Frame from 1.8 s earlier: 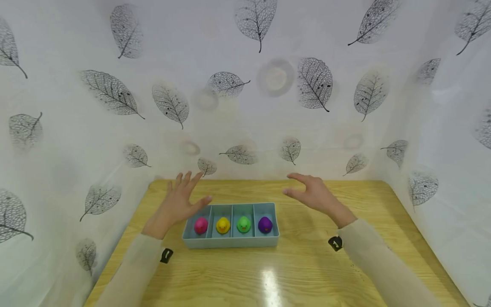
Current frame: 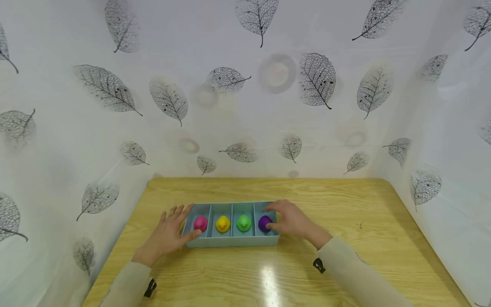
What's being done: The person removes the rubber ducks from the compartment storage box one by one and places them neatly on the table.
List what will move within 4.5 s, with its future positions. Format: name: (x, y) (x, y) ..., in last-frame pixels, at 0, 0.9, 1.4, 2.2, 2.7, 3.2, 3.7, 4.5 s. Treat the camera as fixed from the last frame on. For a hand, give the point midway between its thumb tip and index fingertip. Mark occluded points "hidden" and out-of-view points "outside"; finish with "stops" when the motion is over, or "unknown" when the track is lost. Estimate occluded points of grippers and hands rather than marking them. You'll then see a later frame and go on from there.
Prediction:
purple rubber duck: (265, 223) (265, 223) (265, 223) (264, 222) (266, 216) (275, 210) (289, 206) (308, 208)
right hand: (266, 220) (266, 222) (265, 224) (263, 223) (264, 216) (273, 210) (287, 206) (307, 208)

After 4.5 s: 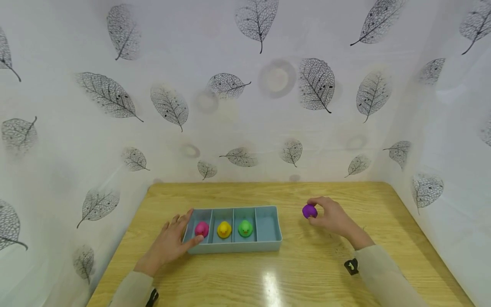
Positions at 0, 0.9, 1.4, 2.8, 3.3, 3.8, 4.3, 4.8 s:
right hand: (308, 212) (309, 218) (309, 219) (302, 212) (288, 210) (274, 211) (261, 216) (252, 221)

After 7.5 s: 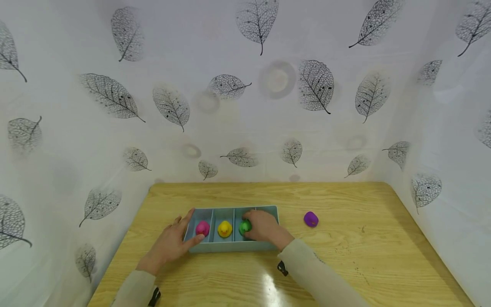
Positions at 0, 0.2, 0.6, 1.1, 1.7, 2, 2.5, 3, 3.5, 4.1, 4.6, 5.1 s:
green rubber duck: (245, 228) (245, 228) (245, 228) (245, 226) (248, 218) (253, 215) (260, 210) (272, 206) (290, 204) (310, 203) (323, 205) (329, 208)
right hand: (244, 228) (244, 228) (244, 229) (243, 227) (246, 220) (251, 216) (258, 210) (268, 207) (286, 204) (307, 202) (321, 203) (328, 206)

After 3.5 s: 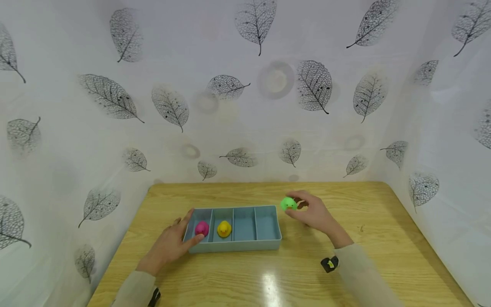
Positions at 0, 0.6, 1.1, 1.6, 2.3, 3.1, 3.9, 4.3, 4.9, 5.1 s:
green rubber duck: (288, 204) (309, 203) (322, 205) (328, 208) (329, 214) (327, 218) stops
right hand: (285, 204) (306, 202) (320, 203) (327, 205) (327, 213) (325, 216) (326, 216) (325, 216) (322, 207) (317, 203)

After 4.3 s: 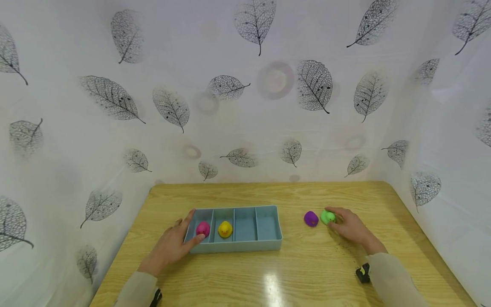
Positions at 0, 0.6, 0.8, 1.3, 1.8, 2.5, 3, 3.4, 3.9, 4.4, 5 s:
right hand: (326, 216) (323, 207) (318, 203) (299, 201) (283, 202) (261, 208) (249, 212) (242, 216) (237, 218) (230, 220) (225, 225)

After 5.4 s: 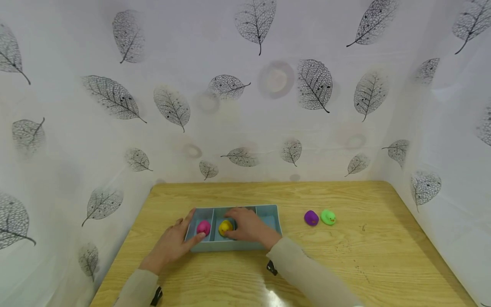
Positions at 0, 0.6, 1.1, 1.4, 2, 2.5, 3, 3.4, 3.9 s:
yellow rubber duck: (226, 228) (225, 227) (223, 228) (223, 228) (223, 228) (222, 226) (225, 221) (226, 215) (236, 211)
right hand: (224, 226) (223, 227) (224, 229) (223, 229) (221, 230) (221, 228) (222, 223) (223, 217) (232, 211)

